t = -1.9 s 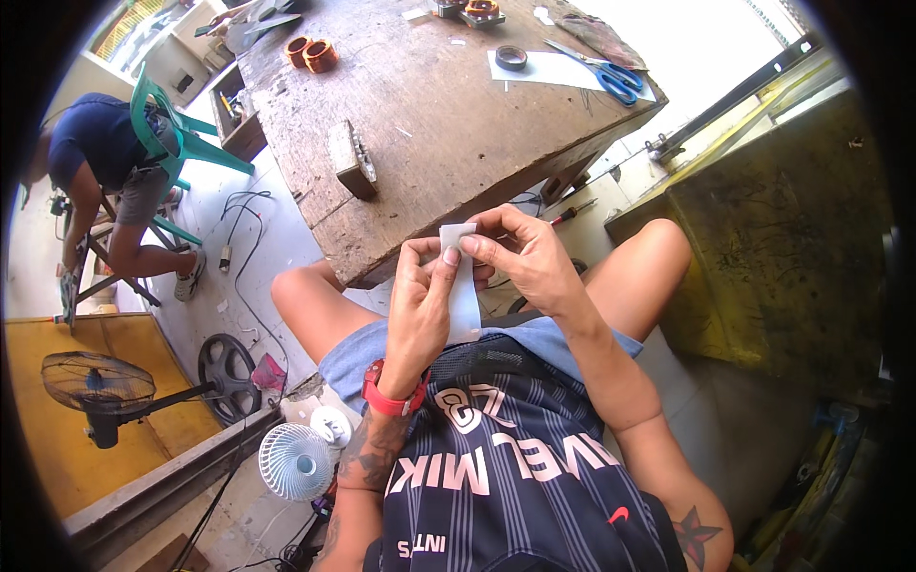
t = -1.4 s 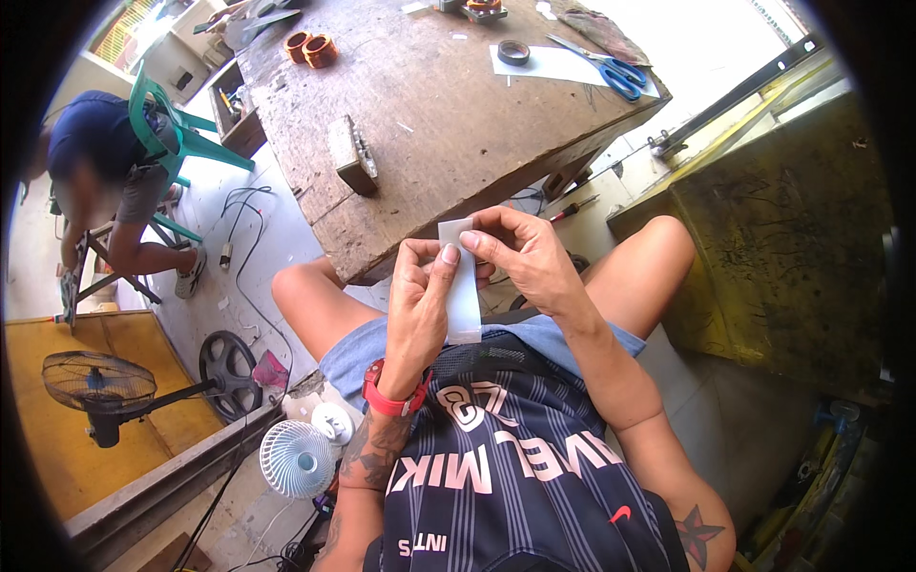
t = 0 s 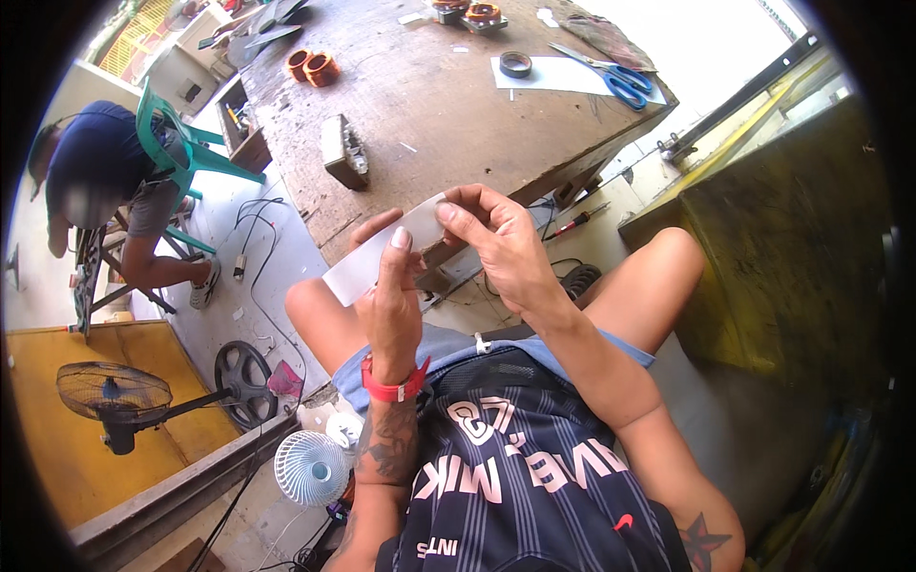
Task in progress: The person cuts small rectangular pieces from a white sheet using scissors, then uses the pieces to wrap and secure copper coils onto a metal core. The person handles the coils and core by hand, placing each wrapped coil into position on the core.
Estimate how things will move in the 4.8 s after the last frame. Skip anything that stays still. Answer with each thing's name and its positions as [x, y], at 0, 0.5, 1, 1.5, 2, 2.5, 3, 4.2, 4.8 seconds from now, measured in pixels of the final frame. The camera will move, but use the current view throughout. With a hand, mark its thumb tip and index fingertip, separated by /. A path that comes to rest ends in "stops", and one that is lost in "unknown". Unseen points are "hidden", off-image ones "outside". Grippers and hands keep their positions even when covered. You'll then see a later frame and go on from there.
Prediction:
white translucent strip: [385, 250] [392, 237] [360, 229] [361, 227] [366, 215] [377, 214] [376, 216] [377, 217] [384, 212]
blue-handled scissors: [607, 71] [607, 71] [597, 66] [600, 69] [589, 117] [459, 266] [455, 266] [448, 266] [446, 258]
left hand: [394, 235]/[386, 207] [400, 222]/[396, 203] [368, 216]/[365, 202] [367, 216]/[367, 201] [375, 205]/[370, 188] [386, 203]/[386, 187] [386, 205]/[385, 191] [394, 203]/[388, 189] [403, 202]/[398, 187]
right hand: [440, 208]/[432, 206] [463, 185]/[458, 175] [617, 90]/[614, 71] [621, 92]/[619, 78] [576, 136]/[568, 106] [437, 296]/[452, 271] [435, 290]/[445, 275] [425, 293]/[443, 274] [424, 279]/[439, 271]

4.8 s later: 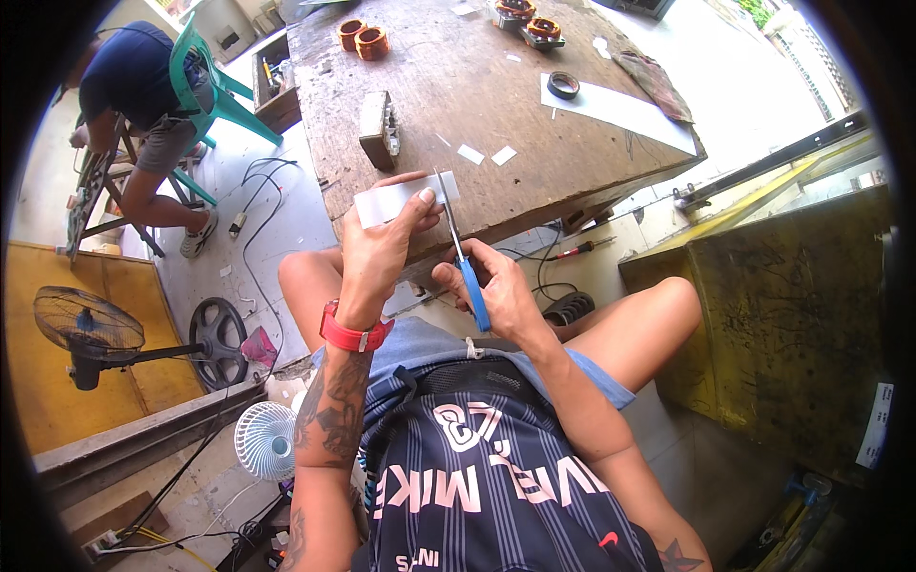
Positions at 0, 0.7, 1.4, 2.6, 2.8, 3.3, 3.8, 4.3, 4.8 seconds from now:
white translucent strip: [405, 199] [407, 229] [393, 198] [391, 190] [404, 196] [407, 200] [401, 227] [417, 241] [414, 206]
blue-handled scissors: [461, 257] [489, 201] [456, 274] [459, 266] [456, 268] [456, 263] [476, 236] [489, 216] [470, 286]
left hand: [427, 193]/[424, 177] [406, 226]/[407, 213] [391, 197]/[393, 186] [399, 188]/[400, 178] [411, 196]/[410, 184] [417, 199]/[414, 187] [417, 226]/[416, 211] [399, 243]/[401, 227] [394, 203]/[401, 195]
right hand: [431, 273]/[445, 269] [452, 221]/[460, 198] [426, 295]/[443, 275] [428, 284]/[444, 272] [426, 285]/[441, 273] [424, 280]/[441, 275] [442, 247]/[450, 226] [452, 240]/[456, 216] [442, 307]/[456, 288]

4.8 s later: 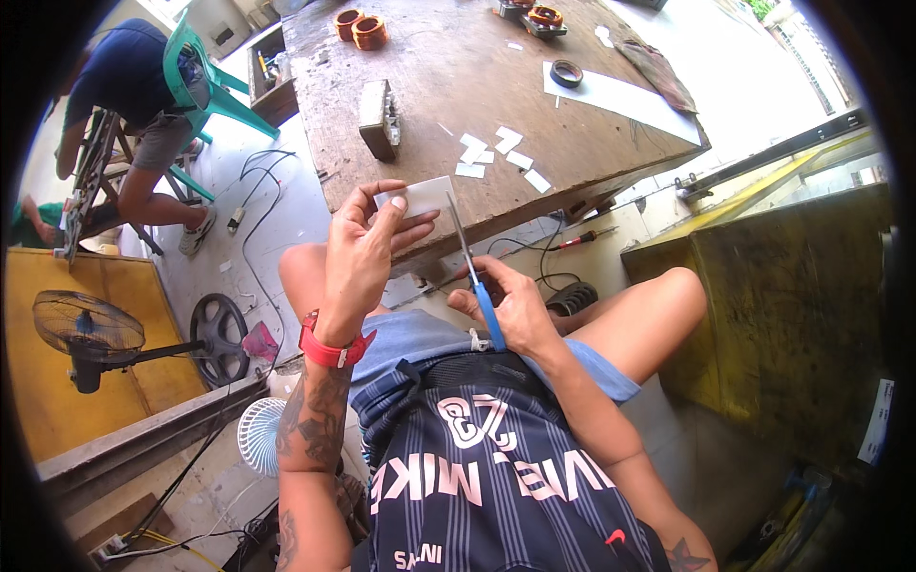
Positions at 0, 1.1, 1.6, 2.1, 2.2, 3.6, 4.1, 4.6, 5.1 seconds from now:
white translucent strip: [417, 197] [417, 198] [419, 190] [422, 192] [426, 194] [430, 197] [425, 227] [422, 226] [428, 189]
blue-handled scissors: [474, 277] [466, 259] [461, 266] [460, 266] [459, 262] [457, 264] [479, 216] [476, 214] [458, 272]
left hand: [396, 195]/[402, 186] [406, 192]/[411, 183] [408, 189]/[412, 176] [411, 191]/[414, 179] [414, 192]/[418, 181] [424, 196]/[410, 183] [426, 235]/[418, 218] [406, 222]/[407, 211] [413, 189]/[413, 183]
right hand: [446, 300]/[459, 280] [435, 276]/[451, 270] [429, 285]/[448, 269] [427, 284]/[448, 277] [427, 281]/[447, 276] [425, 281]/[443, 277] [443, 234]/[449, 208] [438, 239]/[448, 215] [425, 291]/[441, 276]

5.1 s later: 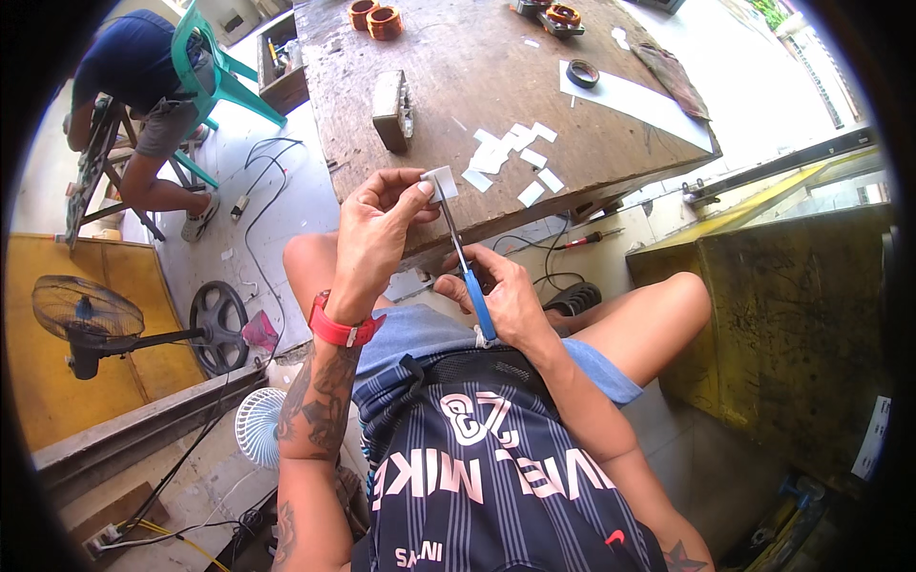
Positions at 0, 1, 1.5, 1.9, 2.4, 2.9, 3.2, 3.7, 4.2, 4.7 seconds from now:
white translucent strip: [439, 183] hidden hidden [417, 46] stops
blue-handled scissors: [467, 269] [589, 206] [641, 112] [644, 116] [644, 116] [644, 116] [644, 116] [644, 116] [642, 119] [654, 142]
copper wire coil: [364, 14] [364, 14] [364, 14] [364, 14] [364, 14] [366, 17] [369, 23] [229, 62] [408, 332] [437, 280]
pile of small white cut pieces: [508, 157] [508, 157] [508, 157] [521, 132] [527, 99] stops
left hand: [424, 183]/[424, 177] [359, 50]/[354, 36] [481, 50]/[479, 41] [535, 223]/[514, 152] [443, 161]/[454, 126] [354, 25]/[370, 3] [359, 22]/[371, 3] [228, 51]/[221, 45] [402, 343]/[402, 297] [420, 288]/[426, 251]
right hand: [433, 287]/[449, 271] [574, 225]/[585, 173] [627, 157]/[622, 131] [540, 182]/[535, 144] [519, 155]/[522, 120] [488, 155]/[503, 112] [489, 157]/[506, 114] [476, 164]/[487, 112] [642, 131]/[653, 122] [634, 171]/[647, 132]

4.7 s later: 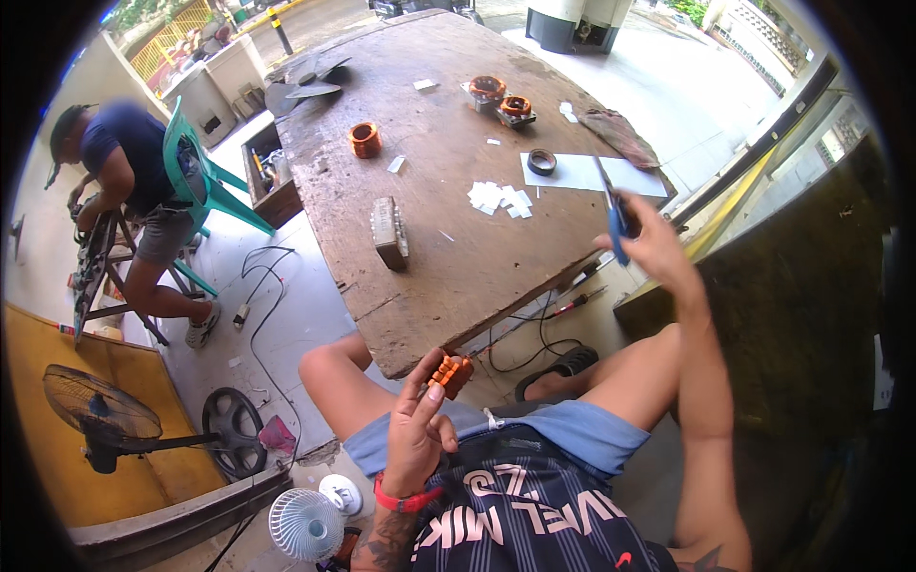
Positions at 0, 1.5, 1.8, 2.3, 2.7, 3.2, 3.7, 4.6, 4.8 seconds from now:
blue-handled scissors: [613, 209] [542, 370] [519, 423] [540, 392] [503, 359] [476, 366] [496, 352] [521, 417] [515, 427]
copper wire coil: [449, 376] [462, 370] [457, 368] [462, 374] [468, 373] [456, 366] [467, 369] [456, 375] [456, 375]
left hand: [436, 385]/[435, 352] [443, 373]/[443, 354] [431, 370]/[440, 346] [435, 373]/[447, 350] [461, 382]/[458, 355] [462, 383]/[448, 347] [459, 378]/[456, 340] [433, 379]/[440, 356] [432, 378]/[442, 356]
right hand: [601, 240]/[605, 201] [514, 395]/[520, 358] [505, 457]/[514, 407] [507, 418]/[513, 379] [481, 381]/[485, 350] [474, 376]/[480, 341] [480, 376]/[481, 346] [503, 450]/[514, 401] [502, 459]/[512, 410]

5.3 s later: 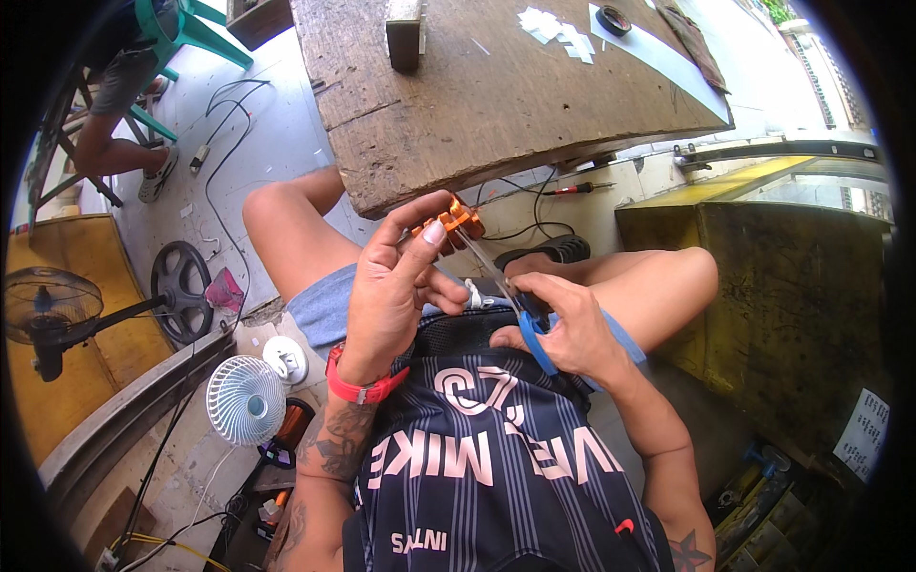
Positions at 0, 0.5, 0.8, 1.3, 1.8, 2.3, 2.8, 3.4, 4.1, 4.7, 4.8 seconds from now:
blue-handled scissors: [517, 305] [516, 304] [518, 310] [505, 317] [507, 310] [511, 298] [503, 306] [506, 298] [686, 91] [729, 61] [729, 61]
copper wire coil: [454, 226] [459, 233] [448, 229] [451, 229] [458, 230] [456, 224] [454, 213] [461, 213] [446, 217] [498, 150] [498, 128]
left hand: [429, 226]/[442, 202] [435, 236]/[448, 208] [419, 234]/[430, 206] [408, 236]/[432, 210] [420, 235]/[444, 210] [415, 229]/[434, 197] [402, 227]/[426, 200] [419, 231]/[440, 202] [396, 230]/[417, 189] [534, 197]/[507, 106] [581, 206]/[548, 79]
right hand: [492, 345]/[513, 287] [495, 341]/[508, 292] [496, 351]/[510, 297] [484, 356]/[502, 299] [485, 350]/[502, 294] [488, 352]/[501, 300] [483, 351]/[500, 291] [481, 352]/[496, 291] [686, 115]/[694, 95] [519, 158]/[523, 160] [536, 142]/[517, 144]

